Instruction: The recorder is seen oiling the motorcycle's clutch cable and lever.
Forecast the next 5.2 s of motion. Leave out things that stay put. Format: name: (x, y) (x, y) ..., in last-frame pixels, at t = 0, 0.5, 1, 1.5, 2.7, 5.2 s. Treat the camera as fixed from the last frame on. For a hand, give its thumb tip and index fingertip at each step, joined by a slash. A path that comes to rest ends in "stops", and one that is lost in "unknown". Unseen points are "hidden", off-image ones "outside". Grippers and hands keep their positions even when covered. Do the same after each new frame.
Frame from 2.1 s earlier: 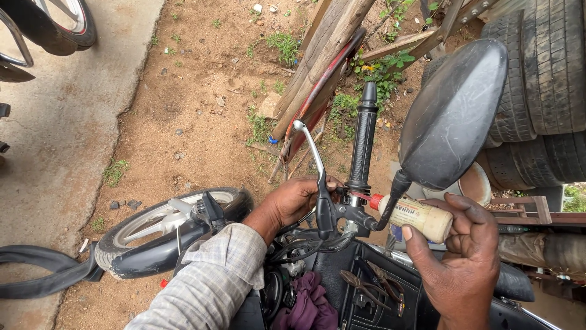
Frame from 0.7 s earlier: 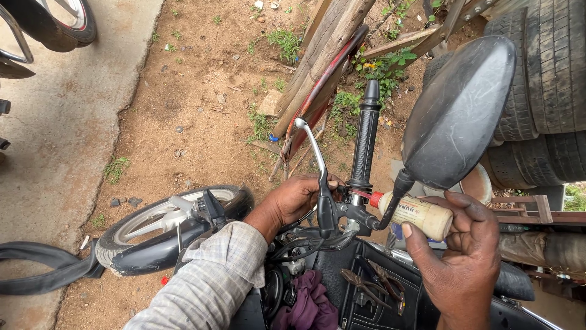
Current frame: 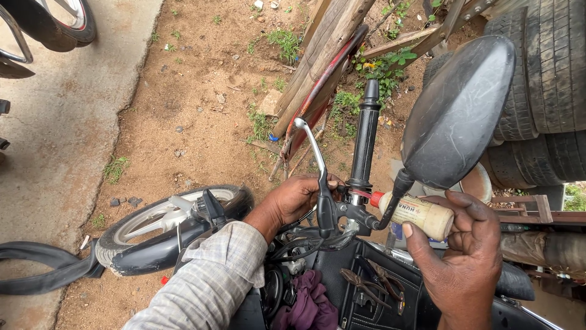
small oil bottle with red nozzle: (416, 215) (414, 214) (415, 213) (414, 214) outside hidden
motorcycle handlebar with gauges and mirrors: (317, 253) (317, 253) (317, 253) (317, 253) (317, 253) (300, 255)
left hand: (331, 182)/(339, 184) (331, 181)/(340, 184) (332, 181)/(339, 184) (332, 180)/(339, 185) outside/(387, 316) outside
right hand: (413, 225)/(457, 195) (412, 226)/(456, 194) (413, 224)/(457, 194) (412, 225)/(457, 194) outside unknown

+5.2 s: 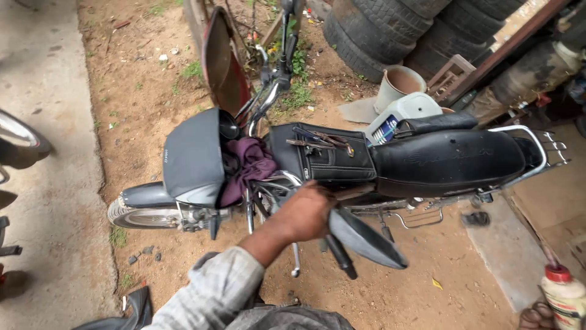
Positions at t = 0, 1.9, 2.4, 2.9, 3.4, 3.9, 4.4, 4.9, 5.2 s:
small oil bottle with red nozzle: hidden (385, 50) (346, 61) (335, 62) (332, 63) (336, 67) (333, 64) stops

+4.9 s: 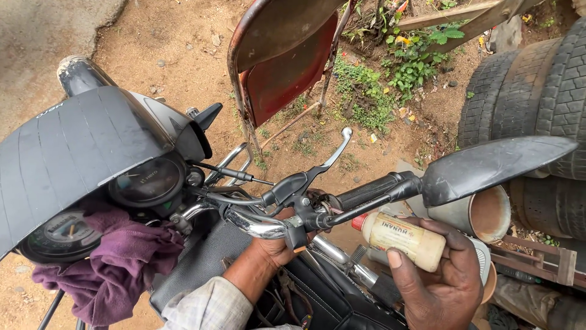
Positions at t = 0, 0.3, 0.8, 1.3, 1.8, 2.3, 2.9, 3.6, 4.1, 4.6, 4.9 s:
small oil bottle with red nozzle: (401, 239) (403, 240) (399, 240) (402, 240) (402, 238) (399, 235) (396, 232) stops
right hand: (399, 252)/(426, 223) (398, 252)/(428, 224) (395, 251)/(424, 224) (397, 251)/(426, 225) (396, 249)/(426, 223) (393, 247)/(424, 220) (387, 247)/(421, 218) (387, 242)/(420, 213) stops

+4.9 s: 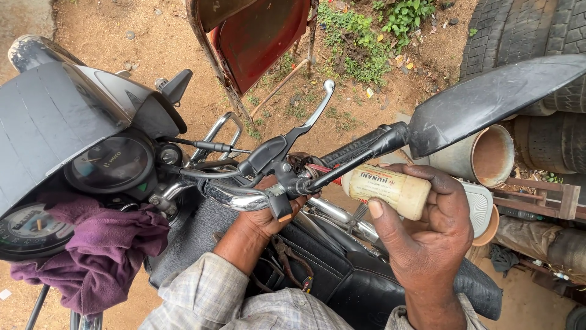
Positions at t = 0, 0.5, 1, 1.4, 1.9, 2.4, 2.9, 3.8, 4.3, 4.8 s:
small oil bottle with red nozzle: (385, 190) (397, 189) (414, 253) (257, 292) (222, 323) (239, 313) (243, 308) (178, 265) (180, 267) (186, 270)
black throttle grip: (355, 148) (355, 148) (355, 148) (355, 148) (355, 148) (355, 148) (358, 149) (357, 136) (363, 131) (364, 143)
left hand: (292, 176)/(302, 172) (291, 172)/(304, 164) (293, 188)/(316, 174) (286, 322)/(272, 269) (246, 329)/(222, 295) (249, 327)/(234, 298) (255, 324)/(229, 278) (206, 270)/(170, 250) (208, 272)/(176, 254) (211, 276)/(178, 254)
right hand: (377, 203)/(410, 169) (397, 205)/(427, 170) (438, 267)/(403, 231) (276, 311)/(274, 273) (346, 248)/(347, 227) (363, 224)/(365, 202) (342, 172)/(337, 123) (329, 157)/(324, 126) (337, 139)/(332, 123) (339, 124)/(343, 124)

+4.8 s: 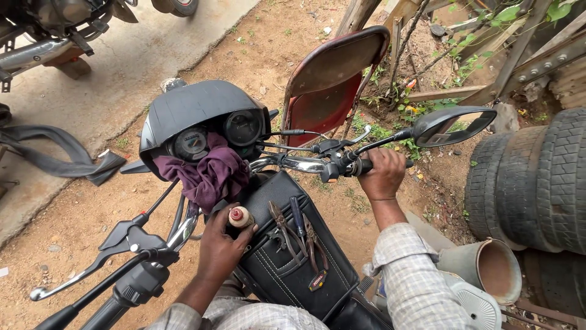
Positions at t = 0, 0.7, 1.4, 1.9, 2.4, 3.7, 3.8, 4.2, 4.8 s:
right hand: (364, 154)/(367, 153) (353, 179)/(353, 165) (356, 185)/(355, 171) (356, 176)/(355, 164) (353, 175)/(351, 165) (350, 175)/(345, 166) (349, 171)/(346, 162) (350, 180)/(348, 174) (349, 182)/(347, 173)

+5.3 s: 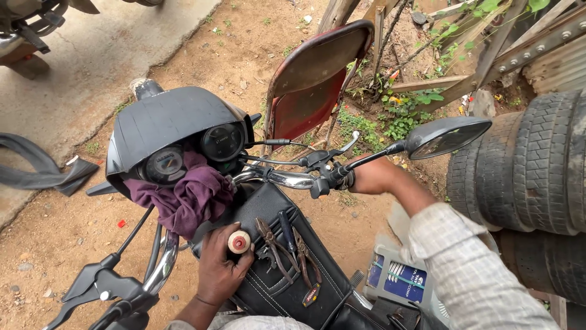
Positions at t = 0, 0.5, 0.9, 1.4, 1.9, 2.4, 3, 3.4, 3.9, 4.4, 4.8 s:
small oil bottle with red nozzle: (239, 242) (240, 242) (238, 241) (228, 236) stops
black throttle grip: (375, 173) (375, 173) (374, 176) (365, 172) (356, 171) (363, 174) (358, 170) (368, 173) stops
left hand: (251, 249)/(237, 224) (252, 250)/(238, 225) (251, 248)/(237, 225) (242, 242)/(229, 219) stops
right hand: (350, 190)/(347, 182) (352, 190)/(350, 182) (345, 175)/(341, 166) (339, 180)/(333, 172) (340, 182)/(332, 173) (336, 170)/(334, 159) (343, 196)/(333, 189) (341, 182)/(337, 168) (341, 196)/(332, 173) (336, 167)/(337, 156) (342, 174)/(338, 167)

